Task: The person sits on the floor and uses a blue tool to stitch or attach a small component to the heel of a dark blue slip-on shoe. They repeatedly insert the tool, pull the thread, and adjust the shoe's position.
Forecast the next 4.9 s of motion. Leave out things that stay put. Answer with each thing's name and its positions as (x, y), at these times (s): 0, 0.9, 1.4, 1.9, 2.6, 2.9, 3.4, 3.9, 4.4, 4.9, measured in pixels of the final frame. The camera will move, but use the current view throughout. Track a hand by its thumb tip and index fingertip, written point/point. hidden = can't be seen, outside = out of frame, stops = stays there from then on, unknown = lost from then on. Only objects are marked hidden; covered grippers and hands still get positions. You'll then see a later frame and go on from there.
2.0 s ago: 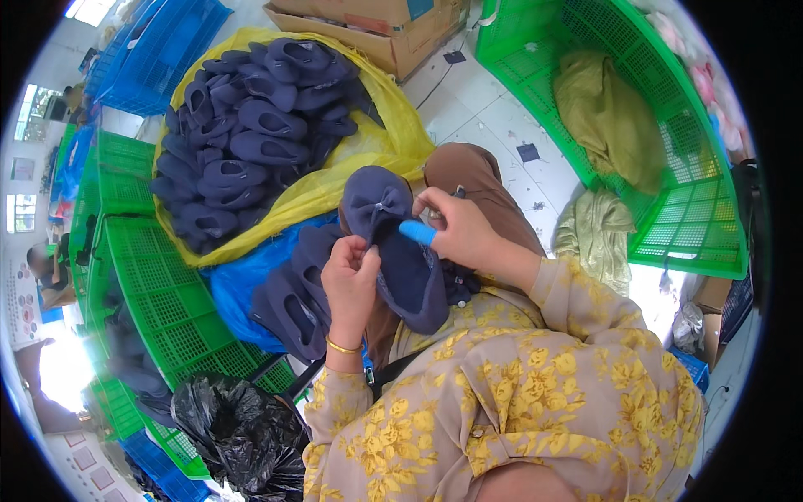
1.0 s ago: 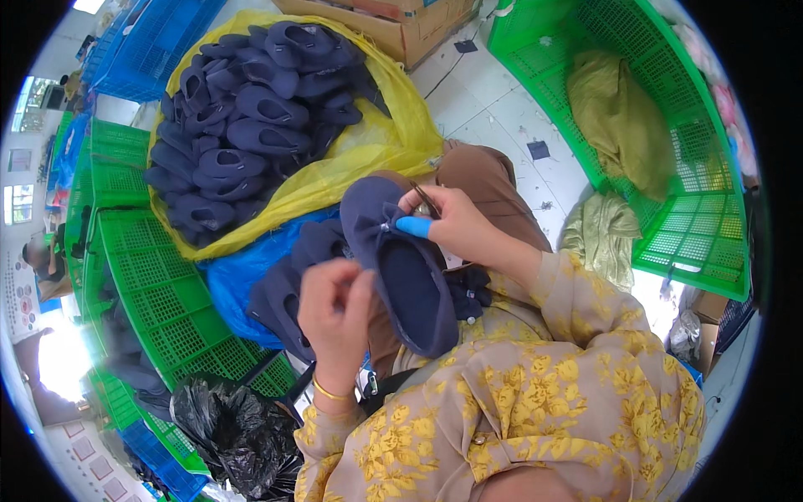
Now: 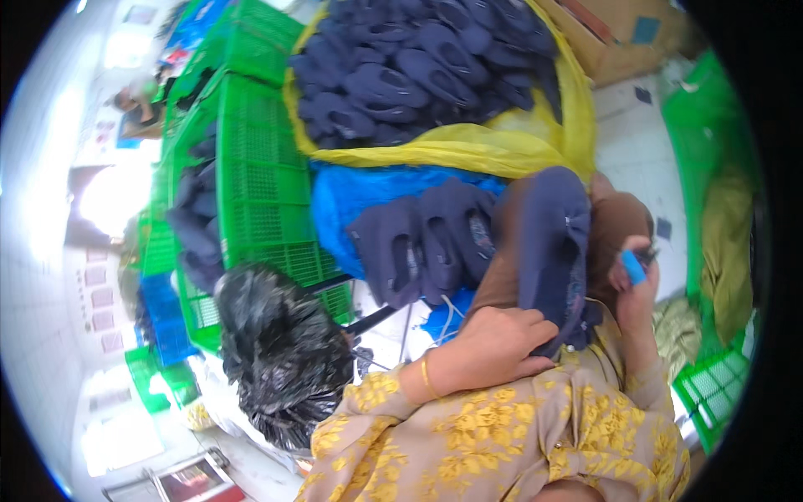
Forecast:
navy slip-on shoe: (438, 248) (438, 248) (440, 229) (555, 212) (627, 293) stops
small navy fabric bow: hidden hidden hidden hidden (604, 346) (591, 365) (586, 374) stops
small black thread snips: (644, 259) (685, 269) (683, 294) (626, 332) (627, 345) (648, 368) (617, 396) (614, 393) (609, 392) (608, 396)
left hand: (549, 362)/(546, 338) (393, 243)/(394, 240) (444, 264)/(431, 250) (501, 276)/(509, 269) (594, 352)/(619, 332) (577, 369)/(597, 356) (569, 373)/(586, 363) (571, 375)/(588, 364) (573, 378)/(588, 367) (579, 385)/(591, 372)
right hand: (627, 252)/(628, 247) (670, 259)/(671, 256) (667, 282)/(671, 281) (608, 334)/(608, 318) (606, 356)/(611, 345) (630, 369)/(634, 359) (613, 404)/(608, 383) (610, 396)/(602, 380) stops

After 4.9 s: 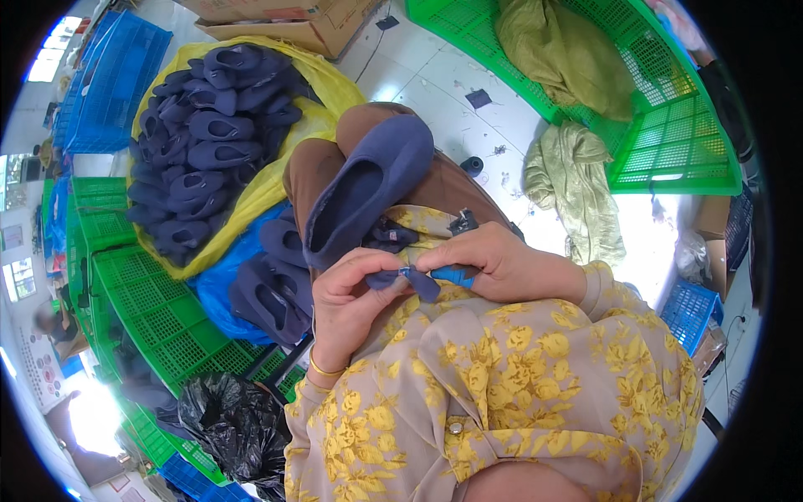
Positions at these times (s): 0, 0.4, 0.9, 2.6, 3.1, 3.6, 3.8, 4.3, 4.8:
navy slip-on shoe: (369, 187) (369, 187) (369, 187) (373, 170) (365, 187) (358, 188) (363, 190) (369, 185) (364, 202)
small navy fabric bow: (405, 274) (405, 272) (413, 277) (428, 199) (393, 174) (391, 175) (393, 177) (395, 166) (399, 174)
left hand: (404, 284)/(402, 264) (405, 283)/(403, 264) (410, 286)/(408, 268) (398, 218)/(390, 209) (398, 199)/(386, 186) (393, 195)/(385, 189) (393, 196)/(385, 188) (363, 183)/(372, 179) (379, 187)/(384, 180)
right hand: (465, 271)/(421, 266) (442, 273)/(417, 264) (440, 278)/(424, 259) (456, 209)/(449, 192) (410, 175)/(408, 166) (408, 179)/(409, 174) (407, 181)/(410, 176) (403, 176)/(407, 170) (417, 178)/(418, 172)

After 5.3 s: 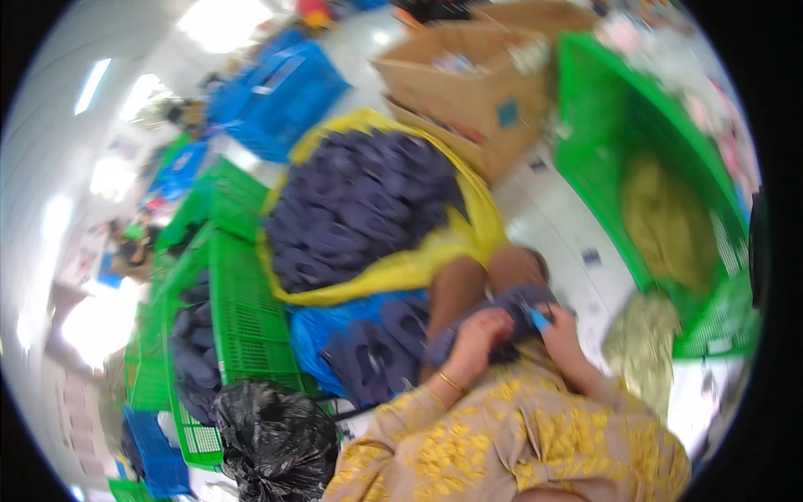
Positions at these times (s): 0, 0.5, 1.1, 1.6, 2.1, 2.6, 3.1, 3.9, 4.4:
navy slip-on shoe: (492, 320) (498, 319) (499, 318) (500, 316) (500, 317) (504, 314) stops
small navy fabric bow: (524, 309) (516, 318) (520, 319) (521, 318) (520, 317) (521, 320) (514, 325) stops
small black thread snips: hidden (539, 325) (540, 331) (539, 329) (538, 327) (534, 329) (543, 342) stops
left hand: (503, 320)/(507, 315) (498, 326)/(504, 322) (502, 326)/(505, 321) (503, 324)/(506, 320) (504, 324)/(507, 320) (520, 314)/(516, 324) (512, 322)/(512, 326) stops
right hand: (534, 316)/(534, 313) (528, 325)/(525, 325) (528, 331)/(534, 334) (528, 330)/(535, 330) (528, 329)/(535, 328) (527, 333)/(531, 328) (534, 342)/(533, 333) (529, 345)/(526, 335) (527, 338)/(524, 330)

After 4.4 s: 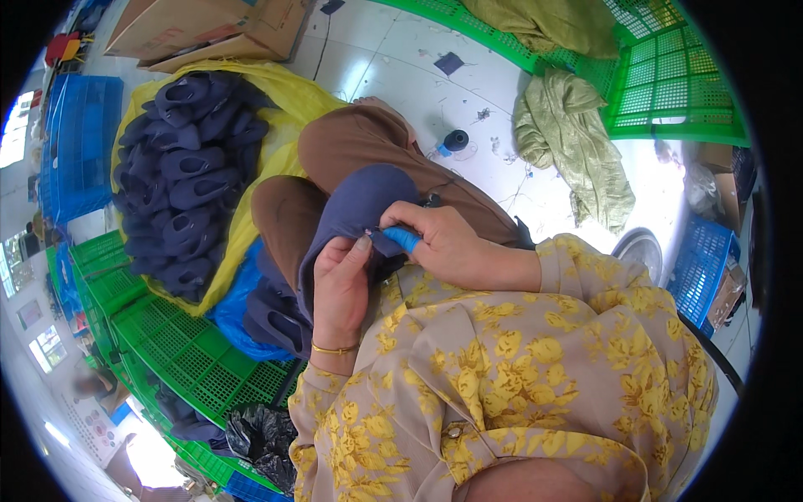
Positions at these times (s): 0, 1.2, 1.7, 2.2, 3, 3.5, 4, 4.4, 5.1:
small navy fabric bow: (369, 235) (375, 240) (373, 234) (376, 235) (377, 236) (379, 237) (384, 236) (390, 232) (390, 227)
small black thread snips: (412, 228) hidden (460, 75) (443, 137) (425, 199) (422, 192) (415, 196) (410, 220) (406, 204)
left hand: (364, 238)/(368, 231) (372, 239)/(381, 231) (370, 236)/(375, 239) (373, 239)/(378, 237) (369, 240)/(376, 236) (373, 239)/(376, 230) (380, 240)/(375, 242) (378, 240)/(377, 237) (376, 234)/(383, 224)
right hand: (395, 236)/(385, 228) (391, 229)/(375, 210) (436, 60)/(412, 66) unknown

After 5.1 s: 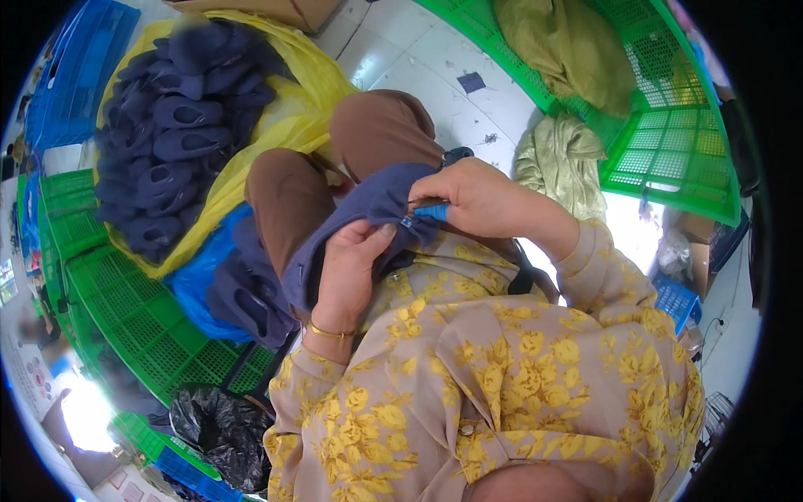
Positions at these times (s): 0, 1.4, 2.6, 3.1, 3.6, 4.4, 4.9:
navy slip-on shoe: (358, 216) (346, 213) (296, 215) (295, 230) (305, 223) (308, 218) (313, 218)
small navy fabric bow: (406, 222) hidden hidden (325, 287) (336, 293) stops
small black thread snips: (429, 203) hidden hidden (364, 244) (373, 270) stops
left hand: (391, 226)/(400, 218) (387, 239)/(397, 220) (329, 289)/(325, 273) (330, 295)/(315, 287) (331, 300)/(321, 291) (335, 299)/(323, 290) (339, 299)/(329, 289)
right hand: (436, 208)/(415, 207) (404, 231)/(385, 216) unknown

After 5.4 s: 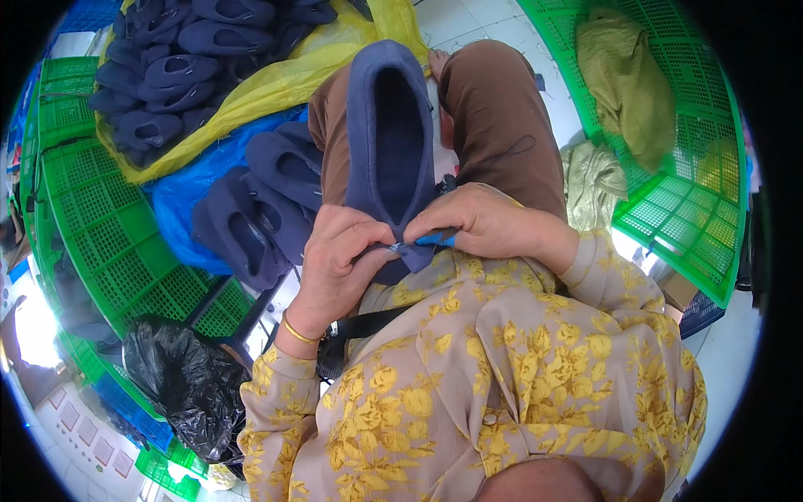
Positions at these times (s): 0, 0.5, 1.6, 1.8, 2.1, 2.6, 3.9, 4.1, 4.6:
small navy fabric bow: (397, 248) (400, 246) (404, 234) (403, 237) (403, 237) (406, 234) (408, 229) stops
small black thread snips: (440, 233) (429, 235) (477, 180) (450, 229) (439, 237) hidden (439, 231) (433, 225) (429, 215)
left hand: (392, 257)/(389, 241) (389, 253)/(390, 239) (395, 245)/(394, 235) stops
right hand: (453, 233)/(408, 237) (433, 249)/(408, 228) (448, 207)/(446, 202) (439, 241)/(435, 232) (435, 243)/(427, 232) unknown

